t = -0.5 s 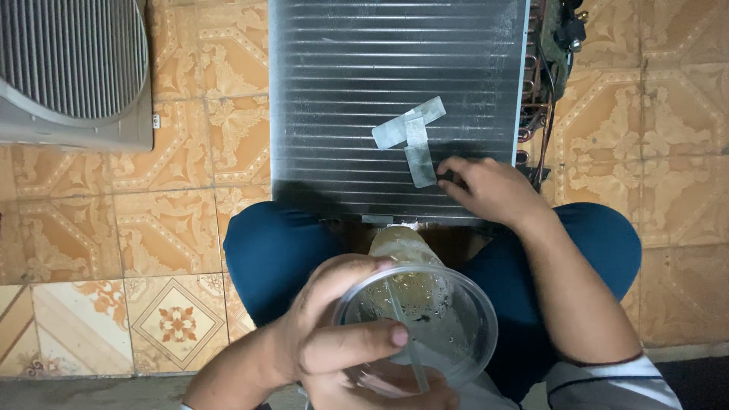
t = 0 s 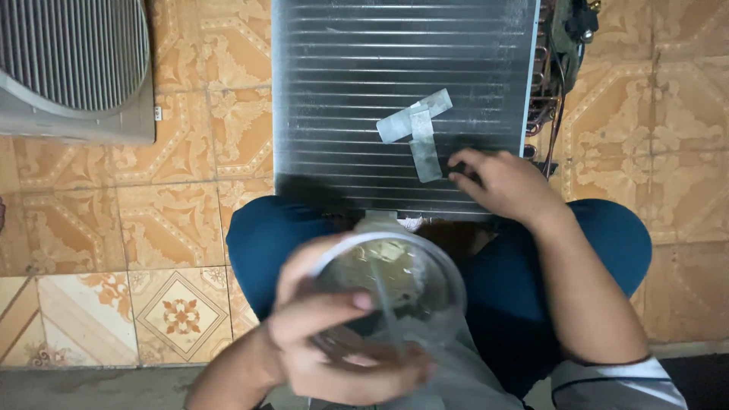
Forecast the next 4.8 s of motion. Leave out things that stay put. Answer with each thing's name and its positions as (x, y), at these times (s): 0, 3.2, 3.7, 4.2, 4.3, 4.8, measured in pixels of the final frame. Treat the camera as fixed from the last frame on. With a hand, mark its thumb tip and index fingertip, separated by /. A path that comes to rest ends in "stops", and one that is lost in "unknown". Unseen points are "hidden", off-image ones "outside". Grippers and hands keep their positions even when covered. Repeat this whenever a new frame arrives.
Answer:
flat metal scraper blade: (425, 147) (425, 147) (417, 119) (476, 82) (497, 67) (516, 68)
stepped metal scraper blade: (413, 116) (413, 116) (413, 116) (405, 124) (405, 126) (398, 135)
left hand: (425, 334)/(421, 366) (137, 330)/(150, 334) (374, 142)/(368, 122) (400, 146)/(411, 113) (404, 152)/(420, 118) (393, 150)/(429, 122)
right hand: (458, 179)/(455, 163) (450, 223)/(453, 229) (401, 161)/(425, 147) (466, 143)/(469, 149) (487, 123)/(493, 137) (502, 135)/(492, 112)

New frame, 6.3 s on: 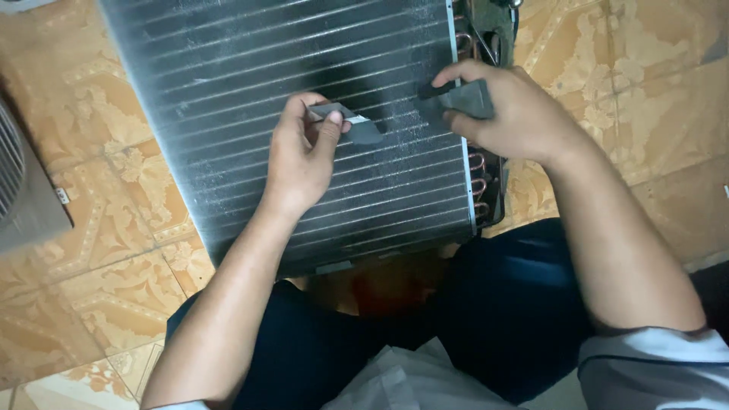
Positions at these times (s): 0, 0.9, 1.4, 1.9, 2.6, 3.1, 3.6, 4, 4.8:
flat metal scraper blade: (458, 101) (443, 107) (440, 113) (441, 110) (449, 90) (456, 87) (470, 82) (446, 91) (448, 119)
stepped metal scraper blade: (349, 121) (354, 127) (358, 124) (368, 130) (367, 130) (372, 131) (354, 120) (345, 118) (355, 138)
left hand: (337, 121)/(334, 108) (347, 141)/(349, 131) (353, 137)/(360, 124) (362, 151)/(371, 132) (363, 142)/(374, 116) (369, 145)/(368, 133) (355, 141)/(360, 105) (342, 131)/(339, 107) (350, 159)/(344, 118)
right hand: (455, 124)/(438, 87) (447, 127)/(429, 99) (441, 137)/(423, 107) (446, 135)/(424, 105) (445, 106)/(438, 77) (454, 91)/(449, 74) (475, 78)/(468, 61) (455, 98)/(471, 80) (447, 119)/(442, 116)

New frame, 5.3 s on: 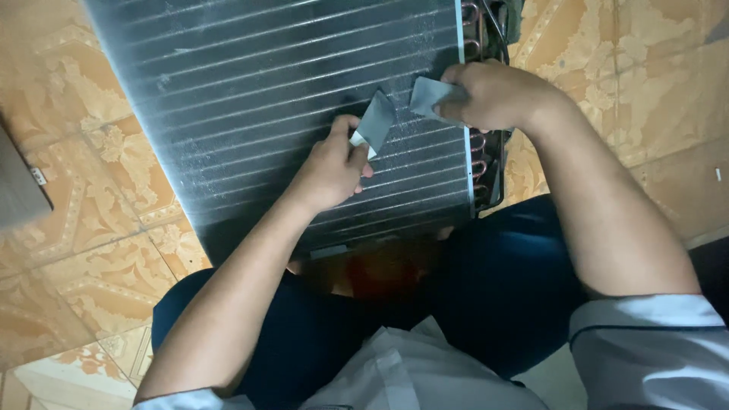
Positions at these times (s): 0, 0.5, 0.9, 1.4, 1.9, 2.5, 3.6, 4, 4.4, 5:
flat metal scraper blade: (447, 102) (439, 113) (438, 113) (438, 114) (437, 115) (437, 114) (432, 113) (434, 117) stops
left hand: (362, 146)/(364, 130) (366, 153)/(370, 143) (366, 151)/(372, 145) (367, 151)/(372, 140) (368, 149)/(373, 135) (368, 151)/(375, 137) (366, 156)/(376, 134) (368, 156)/(368, 135) (369, 154)/(369, 133) (371, 159)/(374, 144)
right hand: (448, 112)/(451, 97) (437, 121)/(440, 107) (436, 120)/(437, 105) (438, 122)/(437, 111) (435, 121)/(439, 115) (435, 125)/(436, 115) (440, 130)/(436, 117) (437, 130)/(433, 115) (434, 130)/(433, 116) (433, 130)/(442, 124)

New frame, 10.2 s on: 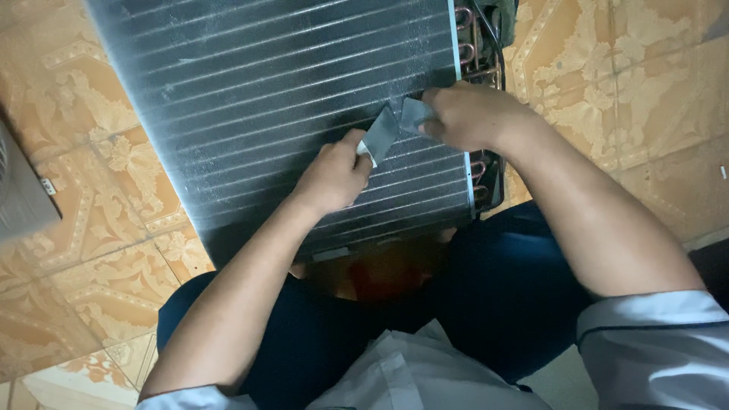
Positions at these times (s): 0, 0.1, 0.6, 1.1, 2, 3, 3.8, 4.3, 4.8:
flat metal scraper blade: (431, 118) (431, 118) (432, 113) (431, 108) (428, 100) (422, 105) stops
stepped metal scraper blade: (369, 148) (369, 147) (369, 148) (368, 146) (363, 134) (369, 135) stops
left hand: (363, 157)/(370, 144) (363, 157)/(369, 145) (363, 155)/(369, 143) (361, 156)/(371, 139) (358, 151)/(363, 112) stops
right hand: (433, 122)/(434, 117) (433, 123)/(435, 118) (435, 116)/(436, 108) (433, 112)/(441, 107) (429, 114)/(430, 90) (429, 115)/(423, 92) (429, 115)/(424, 89) (428, 117)/(427, 98) (429, 117)/(425, 101)

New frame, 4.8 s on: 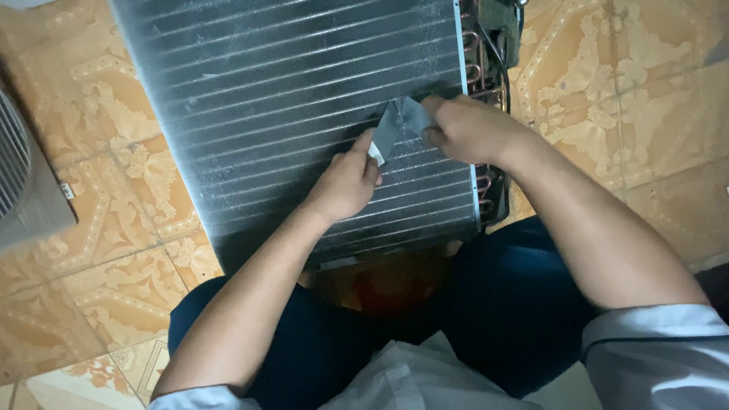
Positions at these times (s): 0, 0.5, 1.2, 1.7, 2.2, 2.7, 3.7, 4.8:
flat metal scraper blade: (428, 123) (427, 123) (430, 114) (427, 121) (424, 106) (420, 120) stops
stepped metal scraper blade: (378, 149) (376, 149) (374, 146) (375, 149) (361, 143) (331, 150) stops
left hand: (371, 163)/(369, 131) (371, 163)/(372, 132) (369, 159)/(367, 128) (369, 162)/(370, 132) (360, 165)/(357, 133) (340, 312)/(359, 236) outside outside
right hand: (434, 133)/(430, 117) (433, 130)/(431, 119) (437, 126)/(435, 109) (434, 128)/(431, 111) (428, 123)/(425, 94) (488, 330)/(417, 251) outside/(449, 376) outside

